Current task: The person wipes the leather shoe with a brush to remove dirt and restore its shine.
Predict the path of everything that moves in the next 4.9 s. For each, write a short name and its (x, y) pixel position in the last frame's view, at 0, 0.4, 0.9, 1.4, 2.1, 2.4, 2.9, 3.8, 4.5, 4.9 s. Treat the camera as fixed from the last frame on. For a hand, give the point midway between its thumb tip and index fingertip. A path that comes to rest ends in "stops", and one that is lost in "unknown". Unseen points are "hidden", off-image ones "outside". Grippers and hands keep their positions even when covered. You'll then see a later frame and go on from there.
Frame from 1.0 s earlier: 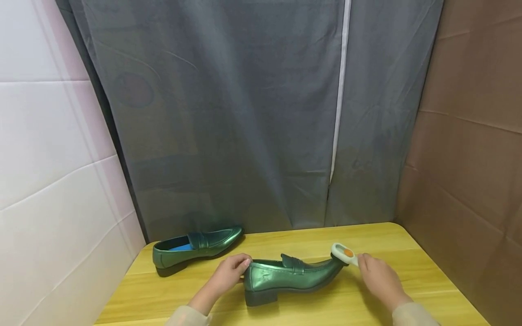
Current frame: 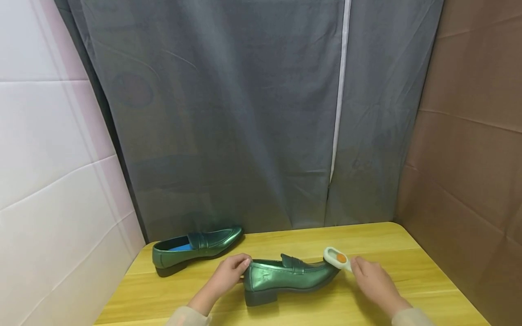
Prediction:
white brush with orange button: (340, 260) (323, 268) (298, 271) (271, 274) (254, 272) (256, 277) (265, 289) (313, 282) (338, 259) (342, 258)
right hand: (339, 264) (322, 269) (295, 269) (272, 272) (257, 272) (259, 276) (269, 286) (314, 276) (335, 264) (336, 261)

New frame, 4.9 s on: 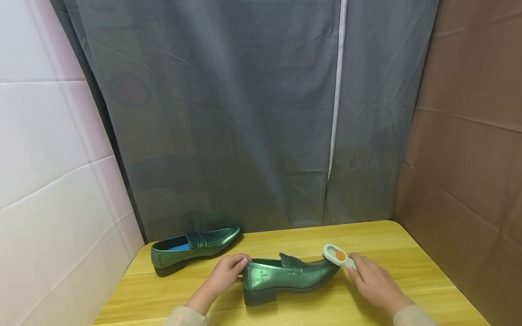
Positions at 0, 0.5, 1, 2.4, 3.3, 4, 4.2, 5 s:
white brush with orange button: (340, 257) (342, 255) (338, 256) (303, 274) (270, 277) (266, 277) (269, 278) (296, 275)
right hand: (335, 260) (334, 261) (334, 261) (299, 273) (269, 275) (265, 275) (270, 276) (293, 274)

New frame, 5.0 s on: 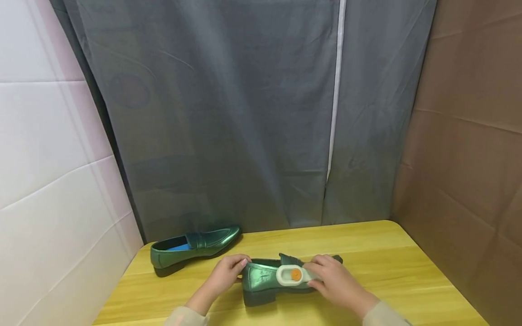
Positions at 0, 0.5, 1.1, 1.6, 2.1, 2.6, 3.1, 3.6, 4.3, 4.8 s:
white brush with orange button: (295, 275) (307, 271) (313, 269) (326, 264) (331, 265) (341, 259) (333, 266) (318, 271) (286, 273) (270, 271)
right hand: (292, 274) (303, 271) (308, 270) (321, 269) (327, 270) (336, 265) (327, 271) (312, 274) (283, 276) (270, 275)

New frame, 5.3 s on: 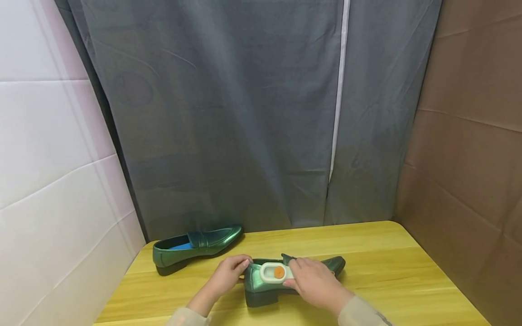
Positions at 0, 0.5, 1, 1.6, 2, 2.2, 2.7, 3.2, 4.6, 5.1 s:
white brush with orange button: (278, 273) (292, 271) (299, 272) (323, 266) (330, 264) (331, 264) (338, 259) (338, 258) (305, 268) (308, 267)
left hand: (242, 262) (242, 262) (242, 262) (242, 262) (242, 262) (242, 262) (242, 262) (242, 263) (243, 269) (244, 276)
right hand: (277, 277) (289, 275) (297, 275) (320, 272) (330, 272) (331, 272) (336, 268) (338, 267) (303, 277) (307, 277)

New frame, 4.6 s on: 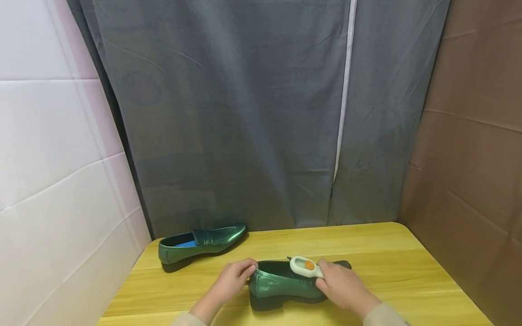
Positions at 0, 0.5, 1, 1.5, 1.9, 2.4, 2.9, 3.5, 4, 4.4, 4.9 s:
green leather loafer: (297, 285) (298, 289) (299, 289) (300, 290) (300, 290) (300, 290) (301, 289) (303, 279) (301, 274) (301, 272) (298, 271)
white brush with orange button: (308, 267) (312, 266) (332, 274) (348, 271) (339, 267) (325, 266) (324, 265) (322, 259) (321, 255) stops
left hand: (247, 268) (248, 274) (248, 278) (250, 277) (251, 269) (251, 273) (249, 282) (250, 270) (247, 262) (246, 263) (243, 267)
right hand: (307, 276) (311, 277) (331, 284) (348, 280) (339, 276) (324, 275) (323, 275) (320, 266) (318, 264) stops

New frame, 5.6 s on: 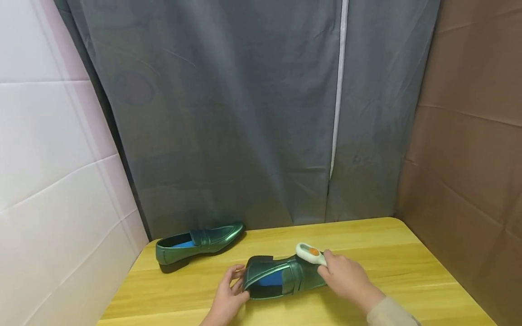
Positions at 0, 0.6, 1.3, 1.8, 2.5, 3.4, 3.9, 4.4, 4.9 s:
white brush with orange button: (312, 254) (289, 262) (255, 273) (254, 268) (281, 259) (328, 255) (340, 258) (331, 255) (307, 259)
left hand: (237, 278) (239, 286) (238, 288) (239, 288) (239, 286) (238, 283) stops
right hand: (311, 264) (290, 265) (254, 274) (251, 268) (279, 261) (322, 258) (334, 259) (326, 258) (305, 261)

